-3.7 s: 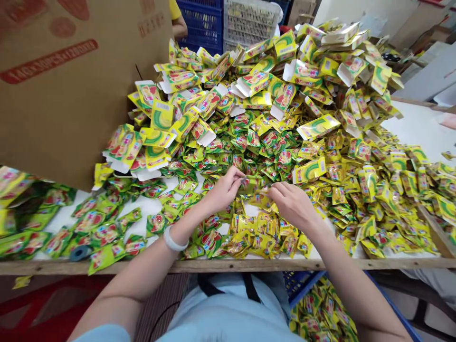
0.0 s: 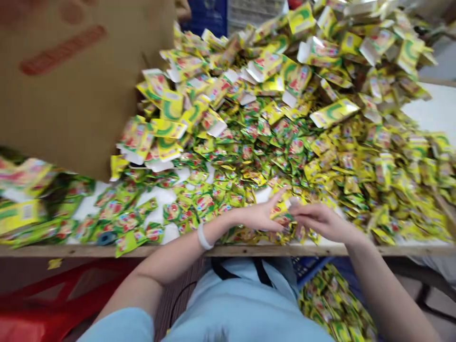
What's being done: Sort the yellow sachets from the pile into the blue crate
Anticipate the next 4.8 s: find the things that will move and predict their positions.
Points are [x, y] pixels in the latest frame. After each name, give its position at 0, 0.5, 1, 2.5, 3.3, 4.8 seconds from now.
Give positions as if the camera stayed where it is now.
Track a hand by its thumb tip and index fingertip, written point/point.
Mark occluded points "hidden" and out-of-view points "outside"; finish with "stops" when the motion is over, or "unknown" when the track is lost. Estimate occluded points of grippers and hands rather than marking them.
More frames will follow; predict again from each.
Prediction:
yellow candy carton: [282, 207] [304, 210] hidden hidden hidden hidden
yellow candy carton: hidden hidden hidden [338, 192] [338, 192] [288, 210]
stack of yellow sachets: hidden hidden hidden hidden [290, 191] [288, 216]
left hand: [286, 235]/[291, 189] [292, 233]/[290, 183] [161, 125]/[154, 123] [242, 191]/[239, 181] [271, 179]/[268, 176] [287, 214]/[273, 180]

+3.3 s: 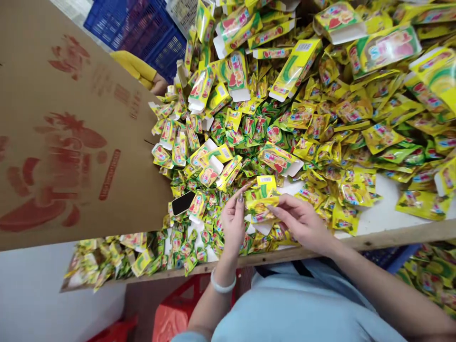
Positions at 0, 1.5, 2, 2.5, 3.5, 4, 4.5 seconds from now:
yellow candy carton: [262, 219] [225, 244] [225, 213] [228, 231] hidden hidden hidden
stack of yellow sachets: [261, 200] [262, 229] [268, 196] [246, 222] hidden hidden hidden
left hand: [239, 197]/[246, 188] [251, 233]/[247, 194] [248, 217]/[256, 207] [258, 240]/[260, 226] [240, 203]/[241, 194] [246, 209]/[246, 201] [246, 207]/[246, 191]
right hand: [272, 205]/[275, 214] [261, 250]/[261, 237] [261, 207]/[270, 199] [247, 225]/[245, 225] [329, 152]/[345, 135] [262, 207]/[266, 205] [259, 219]/[270, 214]

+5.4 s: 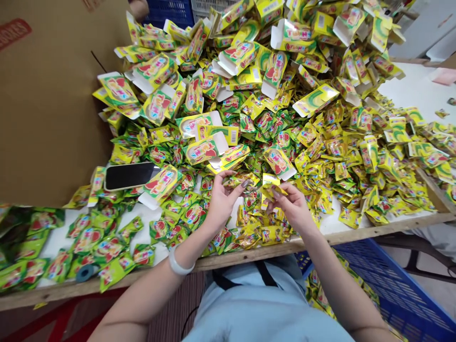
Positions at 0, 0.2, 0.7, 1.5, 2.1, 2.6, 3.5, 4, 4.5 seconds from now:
yellow candy carton: [279, 161] [279, 161] [279, 161] [279, 161] [279, 161] [279, 161] [283, 164] [263, 170] [258, 199]
stack of yellow sachets: [274, 192] [268, 197] [286, 184] [277, 183] [267, 195] [259, 192] [321, 195] [327, 189] [279, 182]
left hand: [249, 183]/[235, 174] [252, 188]/[243, 168] [252, 185]/[252, 172] [266, 201]/[261, 171] [258, 189]/[255, 193] [259, 190]/[255, 195] [275, 170]/[284, 157] [271, 162]/[264, 151] [280, 213]/[279, 196]
right hand: [272, 194]/[272, 195] [271, 199]/[270, 198] [280, 189]/[285, 179] [268, 185]/[272, 179] [265, 195]/[264, 187] [254, 199]/[263, 170] [316, 193]/[311, 196] [324, 191]/[318, 188] [275, 189]/[273, 185]

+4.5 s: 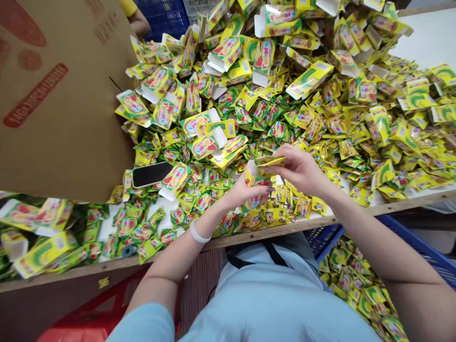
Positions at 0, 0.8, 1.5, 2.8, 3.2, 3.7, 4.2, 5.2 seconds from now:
yellow candy carton: [251, 180] [263, 193] hidden hidden hidden hidden hidden hidden
yellow candy carton: [268, 170] [268, 170] [268, 170] [268, 170] [268, 170] [278, 175] [268, 174] [270, 205]
stack of yellow sachets: hidden hidden hidden [291, 170] [290, 183] [313, 190] [330, 157] hidden
right hand: [266, 169]/[265, 167] [276, 204]/[269, 209] [404, 120]/[425, 104] [297, 173]/[295, 179] [289, 189]/[296, 174] [314, 188]/[311, 186] [328, 159]/[330, 154] [292, 204]/[279, 210]

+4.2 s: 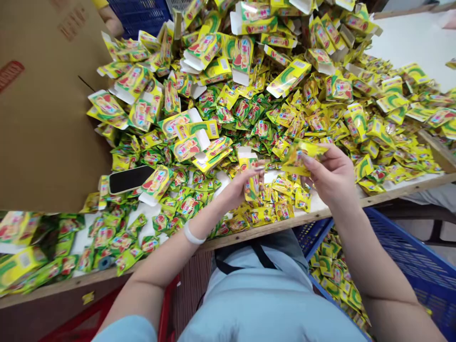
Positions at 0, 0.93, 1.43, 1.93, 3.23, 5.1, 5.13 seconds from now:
yellow candy carton: [249, 177] [250, 208] [250, 212] hidden hidden hidden hidden
yellow candy carton: [190, 146] [190, 146] [190, 146] [190, 146] [190, 146] [181, 144] [176, 147]
stack of yellow sachets: hidden hidden hidden hidden [270, 172] [280, 164] [278, 165]
left hand: [257, 174]/[265, 172] [257, 235]/[252, 221] [269, 231]/[263, 227] [236, 176]/[239, 163] [250, 162]/[252, 170] [190, 153]/[176, 144] [189, 153]/[176, 143]
right hand: [301, 160]/[306, 155] [268, 206]/[256, 212] [269, 216]/[263, 224] [330, 126]/[335, 117] [274, 169]/[276, 173] [276, 168]/[274, 168] [275, 168]/[273, 167]

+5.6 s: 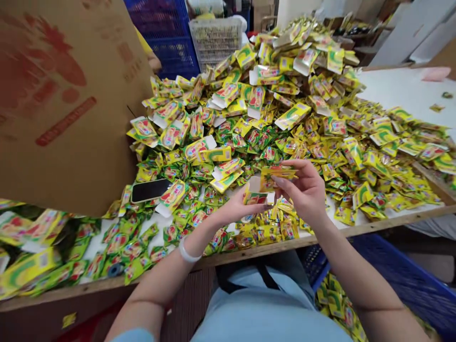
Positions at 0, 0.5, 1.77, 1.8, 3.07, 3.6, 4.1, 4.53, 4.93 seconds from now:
yellow candy carton: [258, 193] [257, 195] [372, 150] [376, 148] hidden hidden hidden hidden hidden
yellow candy carton: [228, 168] [228, 168] [228, 168] [228, 168] [241, 172] [235, 192] [248, 213] [258, 211] [298, 196]
stack of yellow sachets: [277, 176] [265, 184] hidden hidden hidden hidden hidden hidden hidden
stack of yellow sachets: hidden hidden hidden hidden [284, 189] [278, 201] [260, 208] hidden hidden
left hand: [270, 209]/[268, 193] [270, 208]/[268, 183] [250, 194]/[262, 183] [251, 193]/[262, 183] [233, 181]/[231, 180] [254, 199]/[256, 193] [269, 235]/[264, 192] [275, 246]/[286, 219] [272, 224]/[270, 195]
right hand: [275, 180]/[278, 170] [268, 190]/[264, 186] [328, 163]/[357, 139] [311, 168]/[329, 150] [283, 191]/[285, 190] [277, 207]/[277, 203] [266, 212]/[261, 212] [278, 221]/[274, 225] [323, 204]/[319, 204]

